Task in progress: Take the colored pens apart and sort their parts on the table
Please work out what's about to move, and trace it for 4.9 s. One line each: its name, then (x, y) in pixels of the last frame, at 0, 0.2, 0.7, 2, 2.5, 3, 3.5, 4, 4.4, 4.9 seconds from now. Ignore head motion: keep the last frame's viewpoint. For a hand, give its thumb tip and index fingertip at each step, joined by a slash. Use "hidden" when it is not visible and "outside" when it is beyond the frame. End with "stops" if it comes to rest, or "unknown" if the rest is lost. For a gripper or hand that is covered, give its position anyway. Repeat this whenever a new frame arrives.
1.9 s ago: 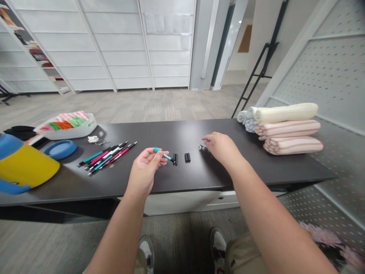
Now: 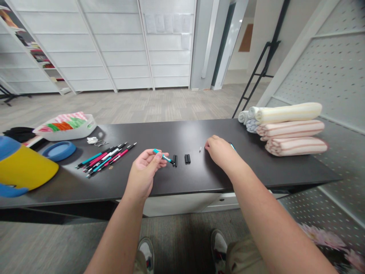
teal pen barrel: (164, 156) (164, 156) (164, 156) (180, 160) (185, 157) (206, 149) (197, 165) (215, 149) (212, 153) (211, 154)
small white pen clicker part: hidden hidden hidden hidden (173, 163) (177, 161) (182, 162) (203, 145) (202, 149) (202, 153)
left hand: (163, 154)/(161, 153) (163, 154)/(161, 153) (163, 154)/(161, 153) (179, 160)/(177, 159) (172, 159)/(179, 158) (176, 159)/(178, 157) (182, 160)/(181, 164) (180, 160)/(180, 161) (184, 162)/(184, 159) (183, 162)/(182, 160)
right hand: (207, 147)/(207, 148) (207, 145)/(207, 146) (205, 145)/(203, 146) (185, 160)/(186, 157) (191, 155)/(191, 153) (215, 143)/(212, 144) (182, 164)/(183, 164) (202, 148)/(202, 149) (208, 153)/(208, 154) (203, 154)/(204, 154)

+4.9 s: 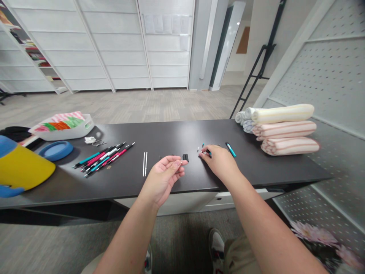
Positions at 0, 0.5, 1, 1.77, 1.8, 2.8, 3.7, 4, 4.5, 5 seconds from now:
small white pen clicker part: (200, 152) (197, 152) (189, 148) (186, 147) (187, 147) (196, 158) hidden hidden (206, 158) hidden
right hand: (201, 154)/(202, 154) (202, 153)/(202, 154) (199, 153)/(198, 152) (192, 157)/(187, 149) (192, 157)/(187, 149) (200, 158)/(200, 159) (207, 154)/(207, 155) (207, 155)/(206, 155) (207, 158)/(208, 157) (207, 157)/(209, 158)

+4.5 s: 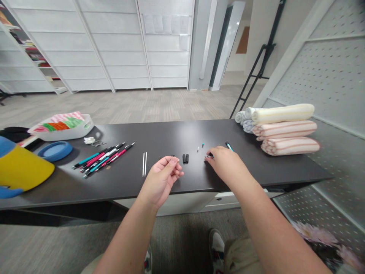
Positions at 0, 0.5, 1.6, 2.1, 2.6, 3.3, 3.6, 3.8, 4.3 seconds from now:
teal pen barrel: (211, 155) (209, 156) (208, 149) (206, 149) (209, 150) (215, 151) (215, 151) (217, 150) (199, 162)
small white pen clicker part: (206, 158) hidden hidden hidden hidden (206, 151) stops
slim white pen plunger: (198, 149) (198, 149) (198, 149) (198, 149) hidden hidden hidden hidden (182, 159)
right hand: (206, 158)/(208, 157) (207, 157)/(208, 158) (201, 150)/(201, 150) (198, 150)/(199, 147) (202, 151)/(203, 151) (208, 154)/(211, 154) (208, 153)/(210, 155) (209, 152)/(210, 152) (182, 164)/(181, 164)

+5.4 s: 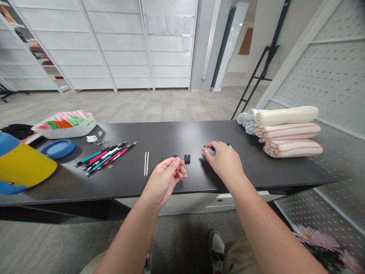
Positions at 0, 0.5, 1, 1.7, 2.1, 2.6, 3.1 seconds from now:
teal pen barrel: (213, 150) (251, 133) (241, 145) (237, 148) (236, 150) (234, 150) hidden
pink pen with black grip: (122, 152) (122, 152) (122, 152) (122, 152) (122, 152) (123, 152) (129, 156)
left hand: (181, 158)/(184, 164) (181, 158)/(183, 164) (182, 159)/(184, 166) (185, 161)/(186, 168) (196, 171)/(196, 179) (124, 156)/(124, 153) (125, 159)/(123, 159)
right hand: (205, 149)/(207, 149) (251, 135)/(248, 131) (241, 147)/(243, 146) (239, 147)/(239, 148) (237, 146)/(236, 146) (241, 136)/(244, 129) (223, 143)/(223, 136)

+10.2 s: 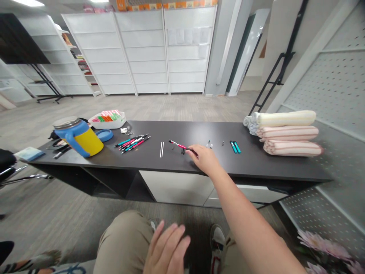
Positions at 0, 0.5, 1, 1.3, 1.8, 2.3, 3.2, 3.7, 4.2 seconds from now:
pink pen with black grip: (182, 147) (185, 153) (187, 156) stops
right hand: (186, 152)/(187, 152) (189, 152)/(191, 158) (191, 149)/(200, 159) (191, 152)/(197, 162) (191, 158)/(191, 163) (192, 152)/(195, 162) (191, 155)/(191, 158) (190, 156)/(190, 154) (191, 154)/(190, 155)

